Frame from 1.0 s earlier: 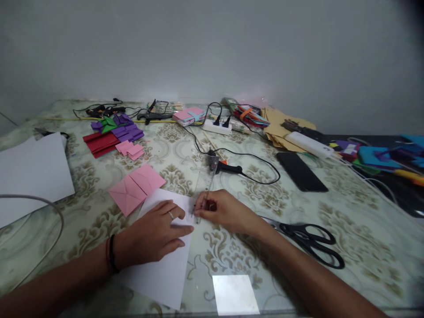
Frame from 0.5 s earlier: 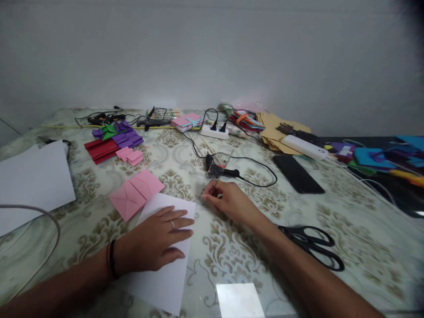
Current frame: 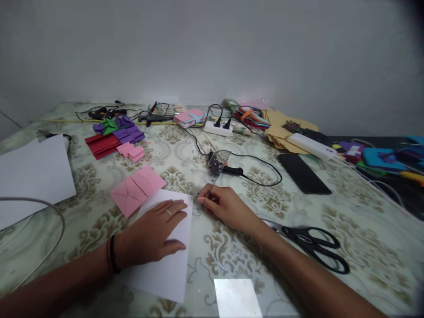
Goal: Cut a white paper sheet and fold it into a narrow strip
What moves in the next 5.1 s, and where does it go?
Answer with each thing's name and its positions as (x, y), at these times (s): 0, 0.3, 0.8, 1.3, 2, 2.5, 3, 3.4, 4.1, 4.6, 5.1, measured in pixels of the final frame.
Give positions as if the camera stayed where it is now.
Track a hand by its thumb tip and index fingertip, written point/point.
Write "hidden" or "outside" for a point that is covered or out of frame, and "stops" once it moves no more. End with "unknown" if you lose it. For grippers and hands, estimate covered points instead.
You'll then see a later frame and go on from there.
white paper sheet with a center fold: (161, 246) (160, 247) (160, 247) (159, 246) (159, 245) (159, 245) (159, 244) (159, 243) (159, 242) (160, 255) (162, 256)
clear plastic ruler: (211, 178) (206, 183) (204, 189) (201, 201) (190, 230) (180, 250) (188, 238) (197, 215) (213, 180) (211, 178) (205, 177)
left hand: (182, 244)/(188, 218) (180, 247)/(187, 220) (179, 243)/(188, 218) (180, 242)/(191, 224) (179, 238)/(193, 220) (179, 237)/(193, 220) (178, 241)/(192, 216) (179, 245)/(191, 211) (178, 244)/(191, 211) (177, 237)/(188, 207) (178, 234)/(184, 203)
right hand: (198, 199)/(200, 203) (196, 208)/(200, 213) (194, 213)/(200, 219) (193, 230)/(202, 233) (191, 266)/(196, 270) (187, 293)/(190, 292) (188, 271)/(192, 271) (191, 244)/(198, 246) (196, 197)/(202, 202) (208, 185)/(208, 180) (192, 207)/(191, 198)

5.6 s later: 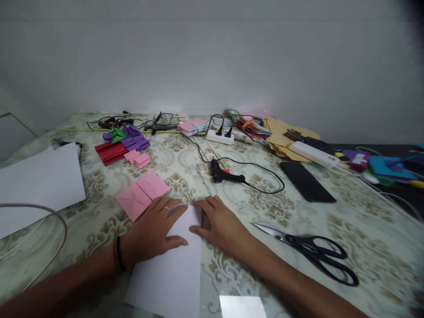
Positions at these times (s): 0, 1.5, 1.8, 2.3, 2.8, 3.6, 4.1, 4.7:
white paper sheet with a center fold: (168, 260) (182, 225) (181, 232) (178, 244) (178, 246) (169, 230) (167, 239) (170, 239)
left hand: (186, 242)/(189, 209) (165, 196)/(158, 207) (169, 200)/(160, 210) (174, 209)/(162, 216) (175, 210)/(161, 216) (143, 177)/(130, 187) (169, 217)/(177, 199) (170, 209)/(178, 194)
right hand: (192, 228)/(193, 207) (214, 193)/(213, 182) (204, 207)/(198, 189) (201, 209)/(192, 194) (200, 213)/(196, 204) (221, 197)/(225, 202) (217, 205)/(212, 200) (217, 203)/(223, 212)

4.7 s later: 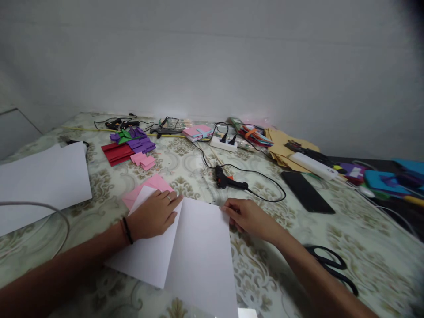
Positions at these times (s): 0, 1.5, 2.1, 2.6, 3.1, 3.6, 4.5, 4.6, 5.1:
white paper sheet with a center fold: (174, 242) (174, 242) (173, 242) (173, 243) (174, 242) (174, 242) (174, 242) (174, 241) (179, 224)
left hand: (175, 212)/(183, 198) (175, 212)/(183, 198) (175, 213)/(182, 197) (176, 213)/(182, 197) (176, 213)/(182, 197) (174, 222)/(183, 204) stops
right hand: (222, 208)/(227, 218) (222, 213)/(230, 222) (223, 212)/(233, 234) (220, 222)/(234, 236) (219, 224)/(234, 239) (222, 226)/(235, 242) (224, 237)/(235, 259) (223, 236)/(235, 258) (226, 230)/(236, 250)

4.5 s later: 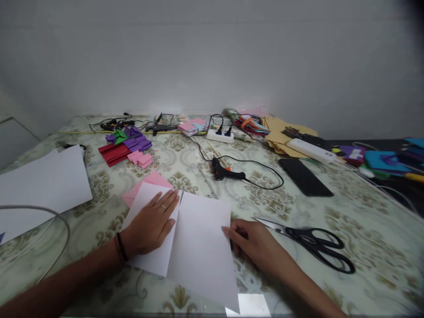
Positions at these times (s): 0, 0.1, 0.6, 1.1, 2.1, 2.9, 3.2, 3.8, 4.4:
white paper sheet with a center fold: (174, 235) (175, 235) (178, 218) (178, 218) (176, 218) (165, 210) (167, 200) (188, 193) (189, 188)
left hand: (172, 220)/(182, 200) (171, 218)/(182, 198) (174, 219)/(183, 198) (174, 219)/(183, 199) (168, 204)/(177, 187) (153, 197)/(156, 184) (138, 160)/(156, 163) (175, 139)/(176, 150) (173, 143)/(175, 150)
right hand: (222, 226)/(234, 247) (221, 226)/(234, 246) (224, 220)/(235, 238) (226, 224)/(237, 244) (217, 213)/(196, 203) (192, 227)/(182, 220) (188, 192)/(187, 197) (183, 153)/(183, 157) (204, 162)/(204, 162)

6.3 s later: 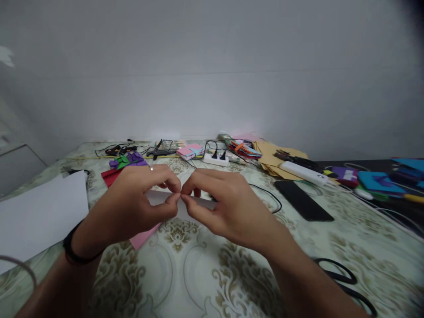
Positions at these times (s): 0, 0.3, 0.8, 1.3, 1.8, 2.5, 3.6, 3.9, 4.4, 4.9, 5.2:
white paper sheet with a center fold: (176, 204) (187, 220) (192, 181) (168, 211) (167, 223) (170, 222) (183, 266) (185, 281) (185, 284) stops
left hand: (173, 193)/(179, 198) (155, 195)/(162, 200) (149, 177)/(152, 186) (171, 199)/(157, 212) (181, 203)/(173, 213) (184, 202)/(178, 209) (128, 216)/(119, 234) (162, 230)/(169, 219) (177, 244)/(187, 228) stops
right hand: (187, 197)/(187, 203) (198, 201)/(198, 211) (220, 155)/(223, 160) (166, 230)/(173, 185) (168, 226)/(167, 193) (177, 219)/(166, 216) (223, 217)/(224, 233) (220, 238)/(230, 255) (229, 229)/(240, 243) (233, 238)/(242, 251) (234, 241)/(240, 255)

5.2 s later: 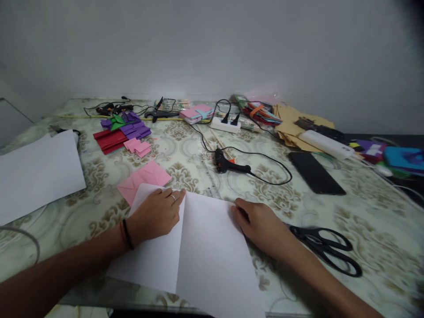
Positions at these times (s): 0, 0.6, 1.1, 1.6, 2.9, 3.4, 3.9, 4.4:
left hand: (177, 207)/(185, 191) (179, 210)/(186, 190) (179, 212)/(185, 192) (179, 212)/(186, 192) (179, 213)/(186, 199) (180, 213)/(187, 199) (180, 229)/(189, 205) (178, 231)/(190, 204)
right hand: (233, 207)/(238, 219) (234, 208)/(243, 220) (232, 219)/(247, 236) (233, 221)/(247, 238) (233, 214)/(247, 228) (234, 219)/(250, 234) (235, 224)/(250, 242) (236, 229)/(253, 247)

